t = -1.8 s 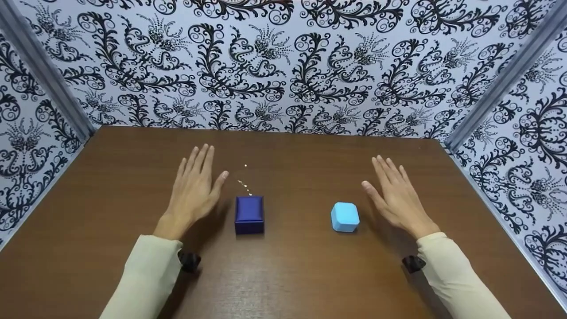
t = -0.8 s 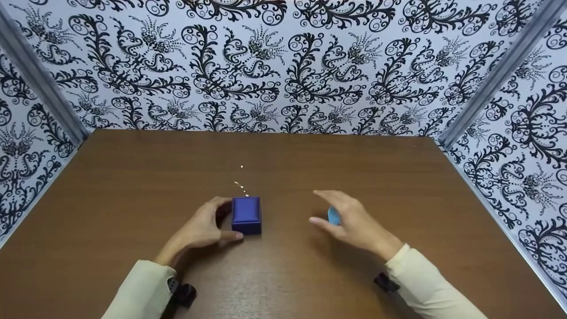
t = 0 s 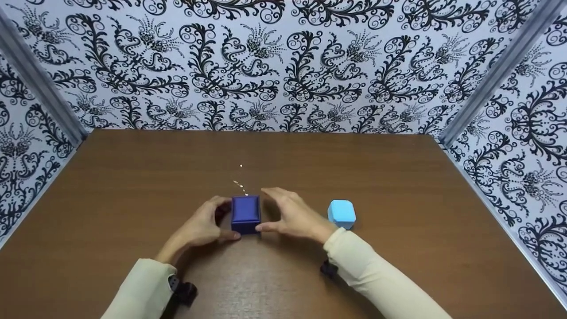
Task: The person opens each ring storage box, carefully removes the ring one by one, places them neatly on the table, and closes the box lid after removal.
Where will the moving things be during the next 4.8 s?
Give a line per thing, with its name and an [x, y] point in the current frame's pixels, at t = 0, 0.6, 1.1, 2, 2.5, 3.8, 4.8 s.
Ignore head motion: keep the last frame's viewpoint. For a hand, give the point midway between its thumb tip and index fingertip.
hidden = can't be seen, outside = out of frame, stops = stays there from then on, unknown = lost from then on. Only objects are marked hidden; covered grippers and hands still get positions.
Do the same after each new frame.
right hand: [261, 210] [254, 213] [254, 210] [254, 199] [254, 192] [255, 219] [248, 218]

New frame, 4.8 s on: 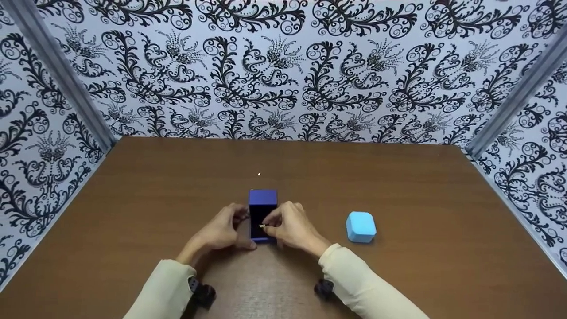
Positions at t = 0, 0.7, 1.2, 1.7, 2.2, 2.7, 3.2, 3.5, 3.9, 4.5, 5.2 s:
gold ring: [262, 226] [263, 225] [262, 227] [262, 228] [266, 261] [270, 270] stops
right hand: [265, 227] [266, 228] [266, 229] [266, 232] [272, 262] [277, 277] [277, 277] [277, 278] [281, 255] [283, 211] [276, 208]

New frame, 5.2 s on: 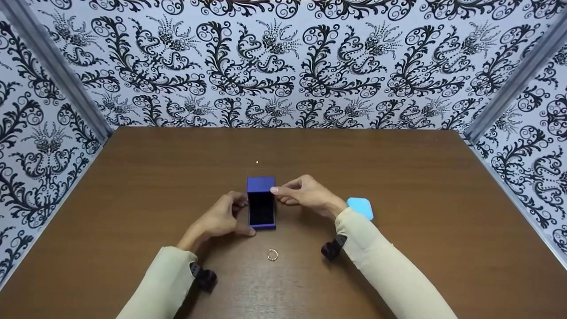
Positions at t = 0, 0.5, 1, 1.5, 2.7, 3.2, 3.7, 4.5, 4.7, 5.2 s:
left hand: [253, 220] [253, 220] [253, 220] [254, 220] [253, 218] [267, 204] [303, 200] [347, 210] [352, 212] [359, 214]
right hand: [275, 195] [271, 196] [273, 198] [273, 207] [287, 211] [336, 196] [372, 201] [363, 219] stops

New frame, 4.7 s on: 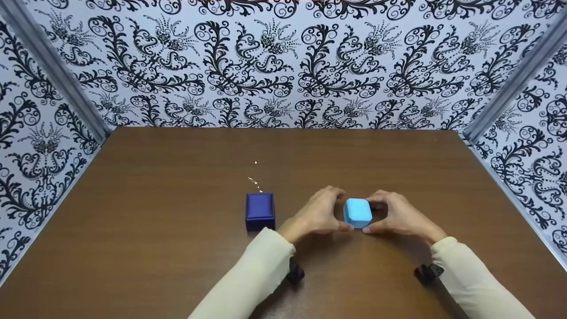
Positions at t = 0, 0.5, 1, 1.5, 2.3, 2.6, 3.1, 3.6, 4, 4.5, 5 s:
left hand: [351, 213] [358, 214] [359, 214] [358, 208] [358, 202] [357, 198] [347, 198] [352, 215] [356, 218] stops

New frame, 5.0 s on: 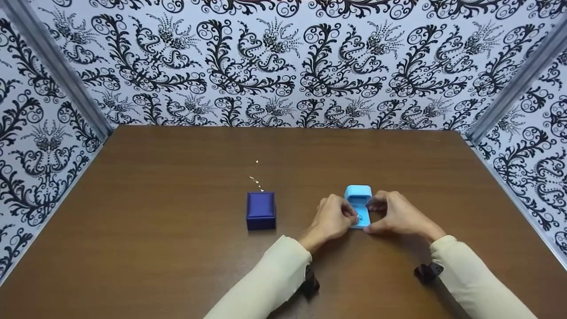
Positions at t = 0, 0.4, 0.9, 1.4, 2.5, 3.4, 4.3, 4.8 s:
silver ring: [360, 218] [361, 218] [370, 240] [367, 256] stops
left hand: [358, 220] [360, 220] [368, 243] [367, 261] [367, 260] [354, 213] [355, 199] [354, 202]

